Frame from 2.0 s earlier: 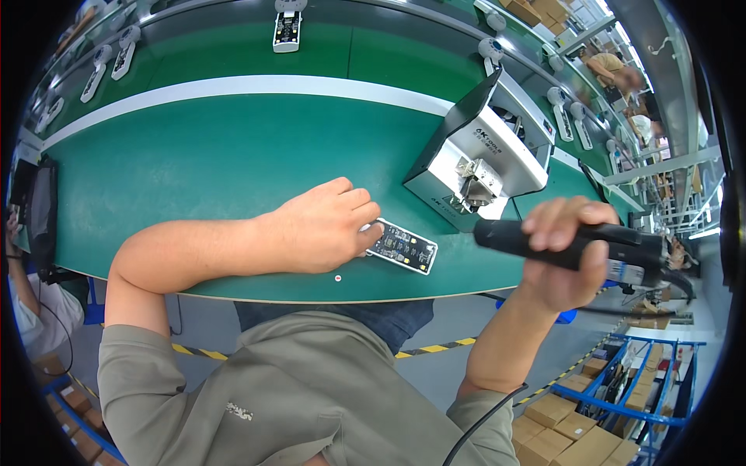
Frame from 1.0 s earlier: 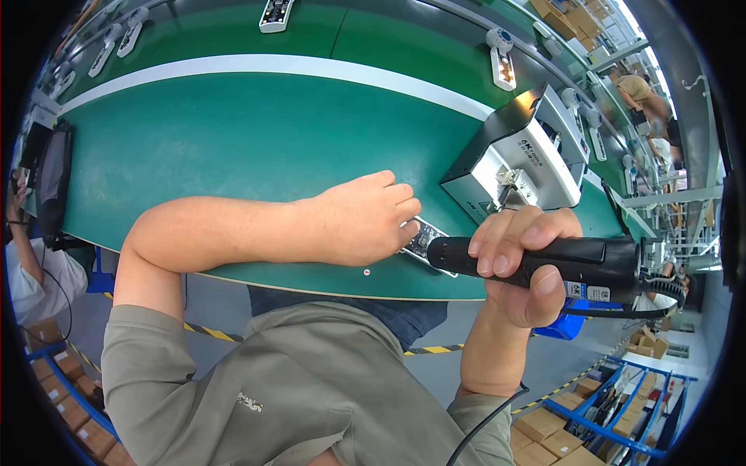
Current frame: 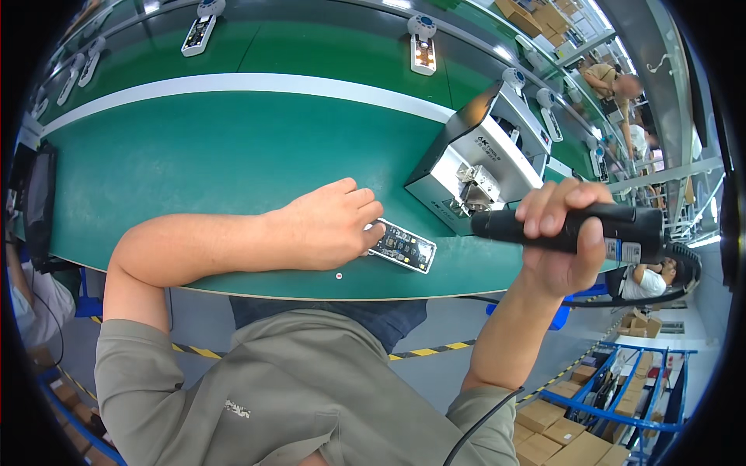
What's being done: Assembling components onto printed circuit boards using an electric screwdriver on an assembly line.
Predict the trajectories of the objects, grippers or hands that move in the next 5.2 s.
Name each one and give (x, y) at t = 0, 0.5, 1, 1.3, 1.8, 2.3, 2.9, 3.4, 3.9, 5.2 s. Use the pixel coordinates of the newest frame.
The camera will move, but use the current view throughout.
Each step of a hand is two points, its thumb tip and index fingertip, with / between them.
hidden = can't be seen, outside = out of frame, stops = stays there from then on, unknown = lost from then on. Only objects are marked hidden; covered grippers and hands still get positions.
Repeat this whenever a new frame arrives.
black electric screwdriver: (568, 230) (532, 283) (518, 284) (524, 272) hidden hidden (589, 256) (545, 244) (511, 230) (542, 259)
white handheld device with exposed circuit board: (379, 236) (381, 239) (366, 243) (162, 71) (62, 97) stops
white handheld device with exposed circuit board: (202, 28) (202, 28) (202, 28) (202, 28) (171, 42) (285, 59) (385, 237) (389, 244) (391, 245) (380, 236)
left hand: (365, 238)/(371, 223) (358, 246)/(370, 225) (383, 231)/(380, 224) (211, 69)/(212, 68) (137, 49)/(140, 38) (260, 70)/(260, 64) (367, 251)/(379, 235) (376, 252)/(387, 234) (368, 253)/(385, 233) (368, 248)/(384, 228)
right hand: (584, 228)/(576, 194) (554, 293)/(541, 259) (545, 293)/(532, 271) (563, 277)/(548, 255) (558, 284)/(548, 268) (566, 274)/(548, 235) (618, 266)/(611, 233) (566, 241)/(556, 204) (501, 229)/(504, 197) (553, 255)/(549, 226)

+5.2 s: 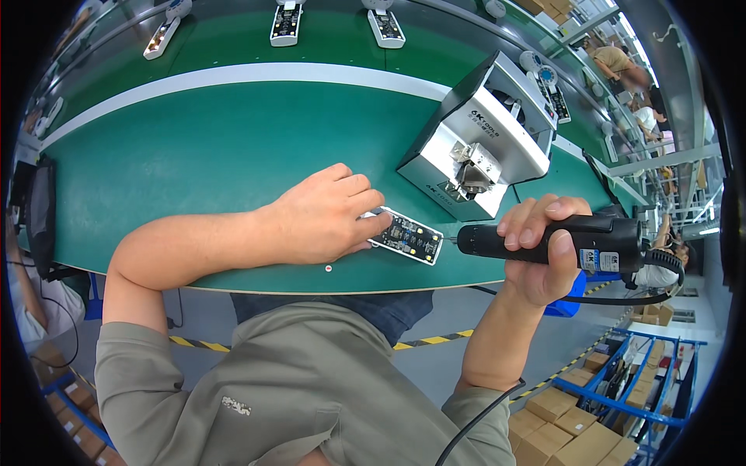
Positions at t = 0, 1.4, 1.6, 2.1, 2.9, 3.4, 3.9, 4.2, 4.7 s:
black electric screwdriver: (550, 242) (502, 241) (497, 243) (594, 202) (547, 273) (535, 271) (527, 241) (525, 238) (588, 220)
white handheld device with exposed circuit board: (384, 226) (369, 223) (371, 221) (375, 223) (378, 225) (374, 224) (230, 29) stops
white handheld device with exposed circuit board: (384, 21) (384, 21) (384, 21) (384, 21) (384, 21) (384, 21) (384, 21) (179, 16) outside
left hand: (365, 238)/(380, 216) (367, 238)/(382, 216) (366, 238)/(382, 217) (368, 238)/(380, 217) (363, 237)/(381, 216) (382, 235)/(384, 219) (257, 38)/(263, 21) (187, 34)/(204, 17) (204, 77)/(202, 44)
right hand: (562, 238)/(556, 205) (501, 260)/(506, 206) (493, 261)/(488, 213) (624, 206)/(618, 164) (559, 282)/(559, 240) (557, 280)/(552, 253) (555, 237)/(546, 217) (539, 233)/(536, 214) (611, 222)/(606, 191)

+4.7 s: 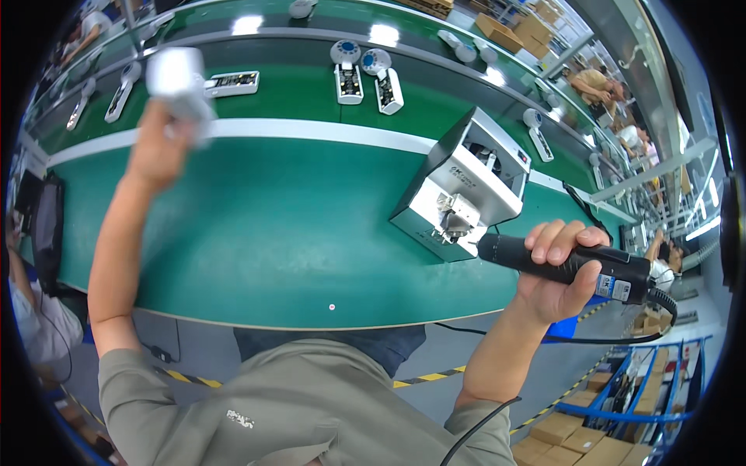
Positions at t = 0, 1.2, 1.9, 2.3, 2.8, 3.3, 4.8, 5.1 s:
black electric screwdriver: (564, 262) (483, 243) (547, 241) (529, 270) (521, 266) (523, 268) (491, 271) (476, 274)
white handheld device with exposed circuit board: (184, 96) (387, 276) stops
left hand: (196, 127)/(195, 94) (367, 276)/(377, 260) (370, 273)/(375, 261) (368, 274)/(375, 260) (363, 280)/(375, 261) (361, 280)/(374, 262) (370, 275)/(374, 262) (368, 279)/(375, 262)
right hand: (588, 261)/(581, 230) (464, 244)/(470, 213) (559, 234)/(558, 202) (534, 269)/(529, 241) (532, 269)/(527, 239) (535, 268)/(528, 239) (504, 285)/(501, 248) (469, 290)/(473, 251)

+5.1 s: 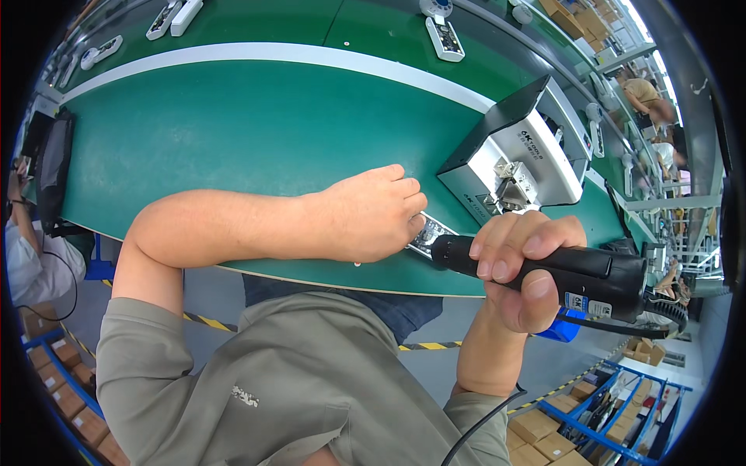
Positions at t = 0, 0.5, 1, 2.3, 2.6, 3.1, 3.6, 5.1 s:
black electric screwdriver: (539, 268) (619, 270) (602, 260) (566, 274) (560, 262) (584, 275) (603, 235) (600, 218)
white handheld device with exposed circuit board: (416, 230) (415, 229) (419, 230) (181, 6) (163, 10) stops
white handheld device with exposed circuit board: (441, 28) (441, 28) (441, 28) (441, 28) (441, 28) (364, 9) (439, 237) (436, 226)
left hand: (396, 234)/(407, 217) (400, 229)/(405, 217) (399, 227)/(407, 214) (195, 15)/(201, 12) (184, 18)/outside (305, 37)/(323, 28) (418, 235)/(424, 219) (418, 227)/(425, 215)
right hand: (525, 284)/(541, 240) (649, 285)/(649, 254) (618, 258)/(616, 220) (585, 269)/(584, 246) (570, 256)/(569, 242) (586, 264)/(595, 245) (604, 218)/(610, 196) (597, 218)/(603, 189)

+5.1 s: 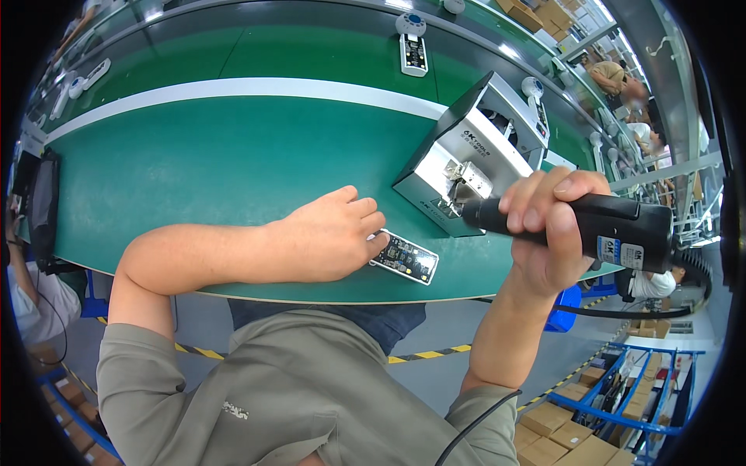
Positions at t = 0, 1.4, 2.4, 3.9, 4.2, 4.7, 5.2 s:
black electric screwdriver: (567, 224) (564, 229) (535, 281) (490, 287) (489, 286) (477, 289) (570, 249)
right hand: (563, 224)/(568, 187) (565, 232)/(570, 198) (530, 284)/(546, 246) (477, 295)/(500, 249) (477, 294)/(506, 255) (456, 297)/(471, 261) (582, 236)/(585, 219)

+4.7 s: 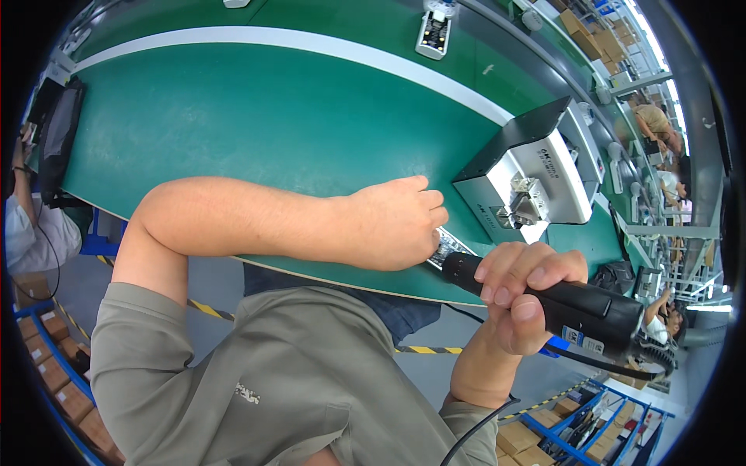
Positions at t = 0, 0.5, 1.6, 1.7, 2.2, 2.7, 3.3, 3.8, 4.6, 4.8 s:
black electric screwdriver: (543, 301) (616, 279) (570, 321) (570, 322) (564, 322) (571, 297) (575, 281) (613, 281) (607, 252) (585, 263)
white handheld device with exposed circuit board: (434, 241) (428, 241) (431, 241) (431, 242) (430, 242) (371, 67) (311, 7) stops
white handheld device with exposed circuit board: (599, 125) (599, 125) (599, 125) (599, 125) (599, 125) (599, 125) (526, 65) (458, 220) (442, 224) (443, 228)
left hand: (415, 242)/(416, 232) (411, 242)/(418, 229) (405, 242)/(418, 228) (405, 243)/(418, 228) (403, 241)/(419, 226) (359, 65)/(381, 51) (488, 63)/(500, 64) (413, 203)/(421, 189) (424, 233)/(431, 217) (420, 237)/(433, 220)
right hand: (523, 306)/(542, 274) (628, 269)/(634, 255) (572, 327)/(589, 298) (571, 328)/(590, 300) (563, 325)/(575, 304) (577, 291)/(583, 277) (564, 292)/(571, 268) (620, 283)/(628, 262) (615, 254)/(627, 228) (595, 262)/(607, 230)

